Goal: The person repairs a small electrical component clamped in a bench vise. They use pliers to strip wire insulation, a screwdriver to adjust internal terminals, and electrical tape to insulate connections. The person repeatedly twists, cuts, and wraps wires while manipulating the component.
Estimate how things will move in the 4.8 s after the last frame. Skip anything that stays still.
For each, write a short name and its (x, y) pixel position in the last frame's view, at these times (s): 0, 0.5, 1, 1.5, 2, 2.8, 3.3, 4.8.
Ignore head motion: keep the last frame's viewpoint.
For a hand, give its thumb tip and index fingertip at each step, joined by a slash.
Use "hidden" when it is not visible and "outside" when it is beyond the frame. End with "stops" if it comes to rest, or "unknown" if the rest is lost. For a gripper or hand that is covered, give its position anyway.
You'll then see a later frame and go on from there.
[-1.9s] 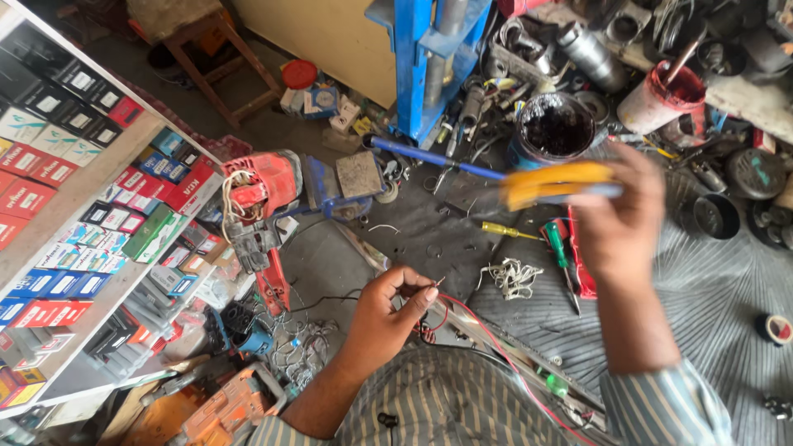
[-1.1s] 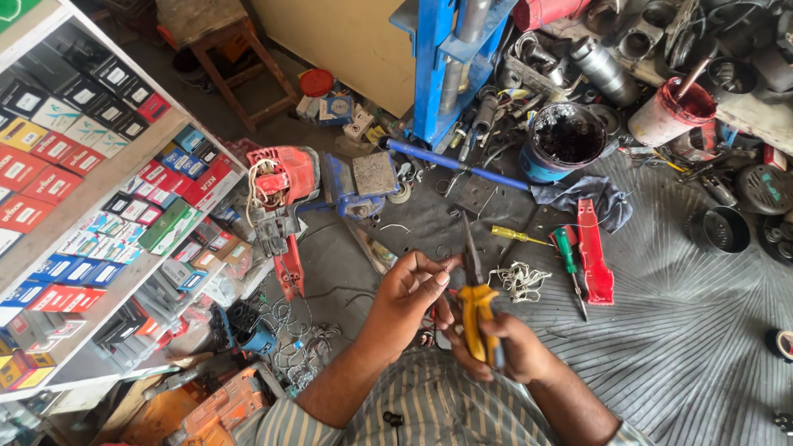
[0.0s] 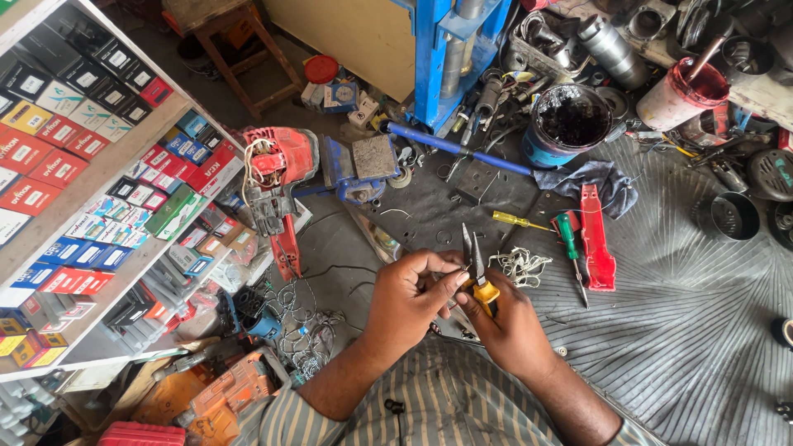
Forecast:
yellow-handled long-nose pliers: (481, 280) (482, 286) (472, 289) (477, 217) (466, 215) stops
red wire: hidden hidden hidden (483, 306) (387, 335) (305, 320) (288, 312) (321, 298)
left hand: (462, 277)/(457, 274) (463, 282)/(458, 280) (453, 278)/(449, 278) (436, 281)/(438, 276) (398, 305)/(399, 295) (330, 261)/(326, 262) (334, 254)/(317, 253) (332, 255)/(344, 251)
right hand: (460, 297)/(476, 290) (459, 301)/(489, 281) (444, 316)/(446, 315) (477, 240)/(498, 197) (414, 306)/(404, 281) (340, 251)/(313, 209) (341, 241)/(309, 198) (337, 244)/(303, 200)

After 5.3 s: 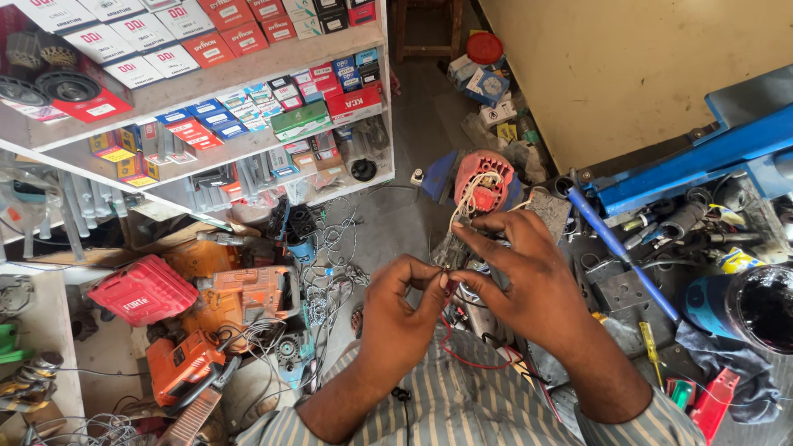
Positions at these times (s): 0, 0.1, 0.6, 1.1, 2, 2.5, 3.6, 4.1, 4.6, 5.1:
yellow tester screwdriver: (650, 347) (650, 347) (650, 347) (650, 347) (650, 347) (650, 347) (540, 286) (520, 273) (518, 282) (500, 289)
red wire: (476, 363) (476, 362) (464, 355) (465, 354) (462, 345) stops
left hand: (446, 279)/(438, 281) (444, 282)/(434, 278) (441, 278)/(428, 278) (437, 286)/(434, 261) (434, 288)/(458, 215) (413, 276)/(450, 219) (447, 279)/(479, 218) stops
right hand: (458, 281)/(458, 227) (459, 281)/(458, 227) (457, 283)/(457, 229) (457, 285)/(459, 230) (453, 290)/(485, 233) (458, 300)/(498, 277) (543, 298)/(603, 292) (520, 288)/(565, 278) (513, 294)/(560, 289) (483, 291)/(523, 291)

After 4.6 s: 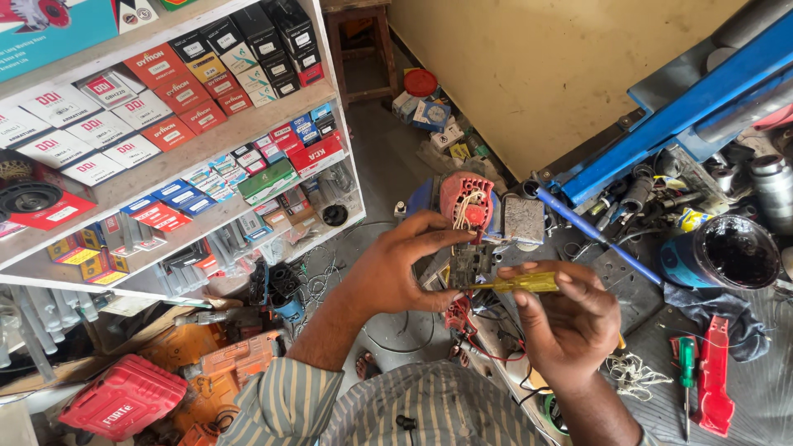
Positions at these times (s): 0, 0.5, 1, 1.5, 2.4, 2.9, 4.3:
yellow tester screwdriver: (520, 284) (507, 293) (502, 298) (505, 302) (514, 302) (509, 307) (513, 323)
right hand: (519, 296)/(560, 280) (491, 300)/(531, 289) (492, 312)/(527, 302) (501, 319)/(531, 314) (513, 313)/(549, 308) (512, 321)/(533, 313) (502, 329)/(527, 324)

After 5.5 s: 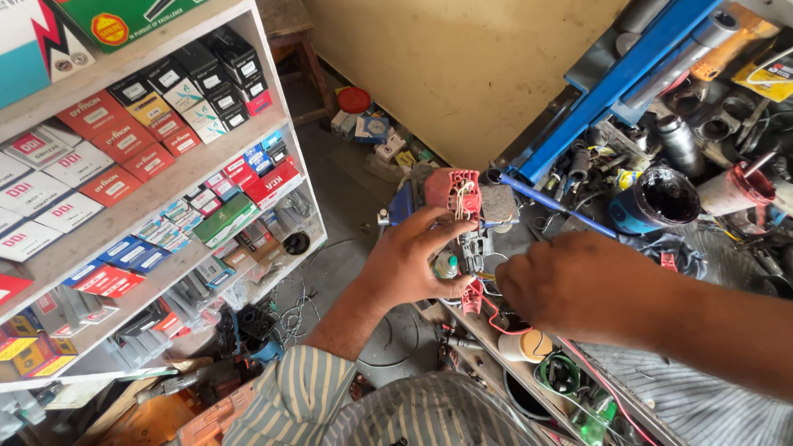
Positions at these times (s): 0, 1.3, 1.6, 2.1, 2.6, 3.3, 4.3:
right hand: (532, 293)/(526, 279) (529, 283)/(527, 275) (505, 297)/(532, 293) (529, 290)/(527, 279) (514, 298)/(501, 274) (521, 306)/(509, 291) (499, 292)/(517, 282)

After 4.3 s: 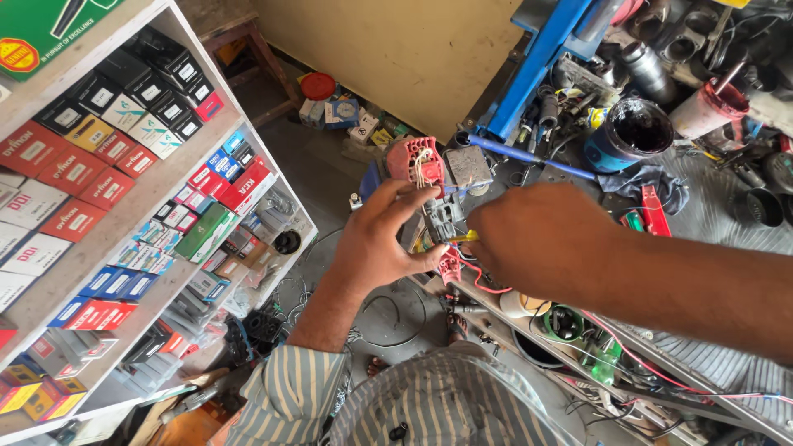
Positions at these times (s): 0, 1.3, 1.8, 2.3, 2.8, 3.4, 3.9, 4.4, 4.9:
yellow tester screwdriver: (466, 237) (481, 239) (494, 257) (426, 217) (438, 230) (457, 232) (462, 246) (450, 241) (440, 237)
left hand: (442, 250)/(435, 187) (446, 279)/(440, 267) (447, 278)/(443, 251) (436, 235)/(438, 186) (439, 251)/(458, 204) (452, 267)/(500, 237) (468, 272)/(516, 255) (443, 273)/(495, 230) (446, 275)/(493, 233)
right hand: (480, 256)/(497, 242) (465, 274)/(462, 260) (509, 274)/(502, 242) (460, 264)/(466, 245) (413, 271)/(449, 237) (421, 275)/(442, 253) (429, 267)/(444, 256) (452, 278)/(452, 261) (448, 286)/(445, 269)

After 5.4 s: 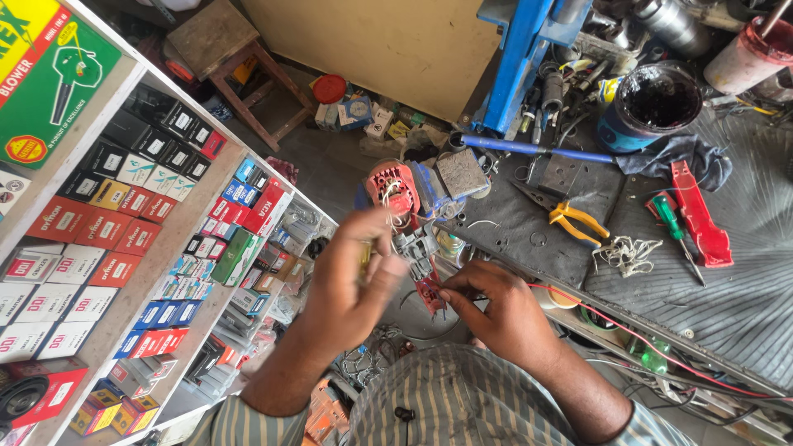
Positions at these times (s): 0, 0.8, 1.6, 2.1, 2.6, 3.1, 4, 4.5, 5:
yellow-handled long-nose pliers: (565, 213) (565, 213) (565, 213) (565, 213) (565, 213) (540, 215) (615, 237) (651, 250) (640, 258)
yellow tester screwdriver: (367, 256) hidden (520, 302) (549, 282) (566, 277) (583, 272) (583, 272) (583, 272) hidden
black wire: (444, 295) (456, 316) (557, 306) (579, 303) (653, 305) (625, 300) (615, 255) (596, 264) (603, 263)
left hand: (409, 254)/(400, 206) (416, 290)/(435, 253) (543, 302)/(553, 283) (577, 290)/(572, 287) (569, 275)/(575, 270) (557, 229)/(529, 213) (583, 267)/(572, 243) (551, 261)/(585, 205) (570, 275)/(575, 240)
right hand: (447, 298)/(449, 291) (464, 308)/(461, 301) (545, 317)/(552, 307) (589, 310)/(596, 302) (660, 283)/(658, 278) (648, 280)/(637, 279) (628, 261)/(615, 258) (608, 280)/(595, 271) (610, 277)/(592, 268)

